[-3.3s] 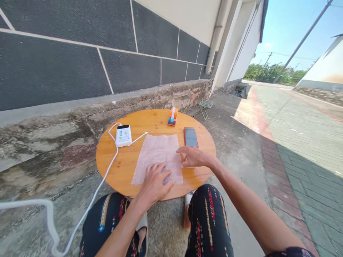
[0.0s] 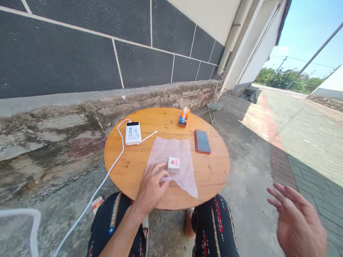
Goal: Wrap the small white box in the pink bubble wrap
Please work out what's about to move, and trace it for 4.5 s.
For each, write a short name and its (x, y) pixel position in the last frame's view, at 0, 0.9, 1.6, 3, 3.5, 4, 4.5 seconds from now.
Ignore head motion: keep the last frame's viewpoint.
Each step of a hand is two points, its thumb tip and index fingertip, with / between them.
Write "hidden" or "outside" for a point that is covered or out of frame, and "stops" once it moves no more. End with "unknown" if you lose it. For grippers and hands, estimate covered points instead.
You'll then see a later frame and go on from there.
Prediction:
pink bubble wrap sheet: (171, 164) (170, 159) (177, 159) (172, 163) (174, 158) (173, 157) (172, 161)
left hand: (165, 178)/(168, 178) (166, 168)/(169, 170) (168, 167)/(167, 170) (161, 184)/(161, 185) (165, 171)/(166, 173) (169, 163)/(171, 161) (166, 168)/(167, 160)
right hand: (262, 199)/(264, 184) (197, 160)/(188, 160) (196, 163)/(192, 154) (174, 169)/(169, 160) (185, 171)/(182, 157) (191, 163)/(191, 156) (192, 166)/(194, 157)

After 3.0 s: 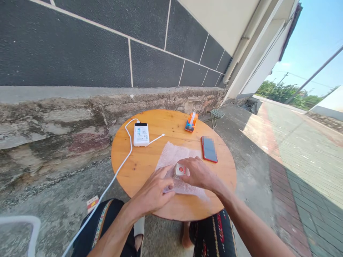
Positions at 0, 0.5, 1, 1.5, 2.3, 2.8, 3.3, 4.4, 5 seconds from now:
pink bubble wrap sheet: (180, 168) (182, 164) (185, 163) (184, 167) (179, 166) (174, 167) (174, 167) (182, 165) (184, 166)
small white box: (182, 171) (183, 171) (183, 171) (182, 176) stops
left hand: (170, 191)/(171, 192) (175, 178)/(176, 180) (180, 170)/(181, 168) (176, 174)/(176, 166) (159, 180)/(158, 171) (151, 191)/(149, 192) (164, 177)/(159, 178) (172, 174)/(171, 175) (179, 174)/(176, 175)
right hand: (183, 177)/(178, 166) (198, 180)/(194, 165) (201, 171)/(200, 164) (202, 174)/(203, 165) (188, 183)/(179, 178) (188, 181)/(179, 177) (188, 182)/(179, 177) stops

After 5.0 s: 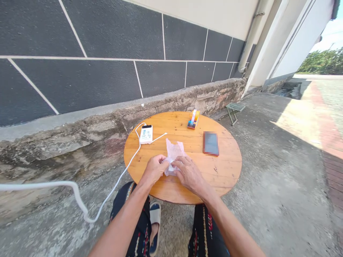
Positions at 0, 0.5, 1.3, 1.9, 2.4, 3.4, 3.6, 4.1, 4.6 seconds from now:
pink bubble wrap sheet: (175, 156) (176, 155) (179, 161) (177, 159) (180, 161) (178, 159) (176, 158) (174, 157) (173, 155)
left hand: (169, 163)/(169, 164) (169, 168)/(174, 162) (170, 169)/(177, 169) (169, 169)/(176, 168) stops
right hand: (177, 171)/(172, 164) (178, 170)/(175, 154) (197, 170)/(200, 162) (190, 167)/(184, 164) (195, 167)/(194, 169) (186, 162)/(193, 156) (182, 159)/(189, 153) (179, 157)/(180, 150) (177, 167)/(178, 155)

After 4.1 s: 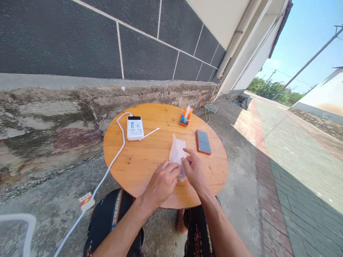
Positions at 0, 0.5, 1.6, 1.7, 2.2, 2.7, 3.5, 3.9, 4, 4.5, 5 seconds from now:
left hand: (172, 175)/(182, 174) (172, 174)/(182, 172) (175, 169)/(181, 171) stops
right hand: (184, 158)/(182, 150) (184, 170)/(184, 156) (190, 149)/(185, 142) (185, 144)/(180, 138) (192, 142)/(190, 142) (196, 142)/(194, 143) (200, 140)/(192, 134) (186, 141)/(184, 143) (185, 142)/(181, 144) (182, 144)/(178, 142) (190, 147)/(185, 146)

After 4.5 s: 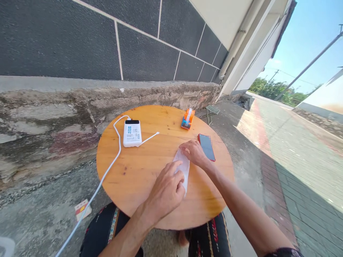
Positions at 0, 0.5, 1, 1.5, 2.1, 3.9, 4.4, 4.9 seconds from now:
pink bubble wrap sheet: (182, 167) (183, 168) (184, 168) (185, 172) (184, 176) (182, 173) (182, 167) (181, 168)
small white box: hidden hidden hidden hidden (185, 191) (184, 183) (182, 174) (181, 174)
left hand: (177, 183)/(183, 186) (178, 183)/(183, 186) (181, 182)/(186, 186) (184, 189)/(190, 190) (188, 200)/(190, 189) (182, 178)/(185, 176) (180, 176)/(182, 167) (180, 172)/(179, 165)
right hand: (184, 151)/(179, 149) (193, 156)/(187, 155) (188, 205)/(187, 177) (191, 200)/(187, 185) (190, 197)/(183, 180) (188, 186)/(182, 176) (184, 172)/(184, 173) (182, 184)/(179, 170)

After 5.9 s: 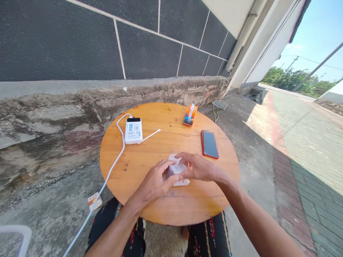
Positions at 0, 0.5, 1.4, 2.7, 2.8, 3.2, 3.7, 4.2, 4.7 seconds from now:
small white box: (177, 171) (178, 180) (179, 181) (180, 170) (179, 170) (178, 175) stops
left hand: (181, 175)/(179, 164) (176, 187)/(181, 175) (173, 190)/(181, 177) (178, 164)/(179, 160) (176, 165)/(177, 159) (175, 177)/(179, 172) (175, 177)/(177, 173) (173, 179)/(177, 174) (173, 181)/(177, 173)
right hand: (177, 177)/(174, 159) (187, 180)/(183, 165) (181, 171)/(176, 177) (185, 170)/(180, 164) (184, 171)/(180, 168) (187, 163)/(180, 163) (176, 152)/(175, 155) (177, 158)/(175, 151) (179, 157)/(177, 153)

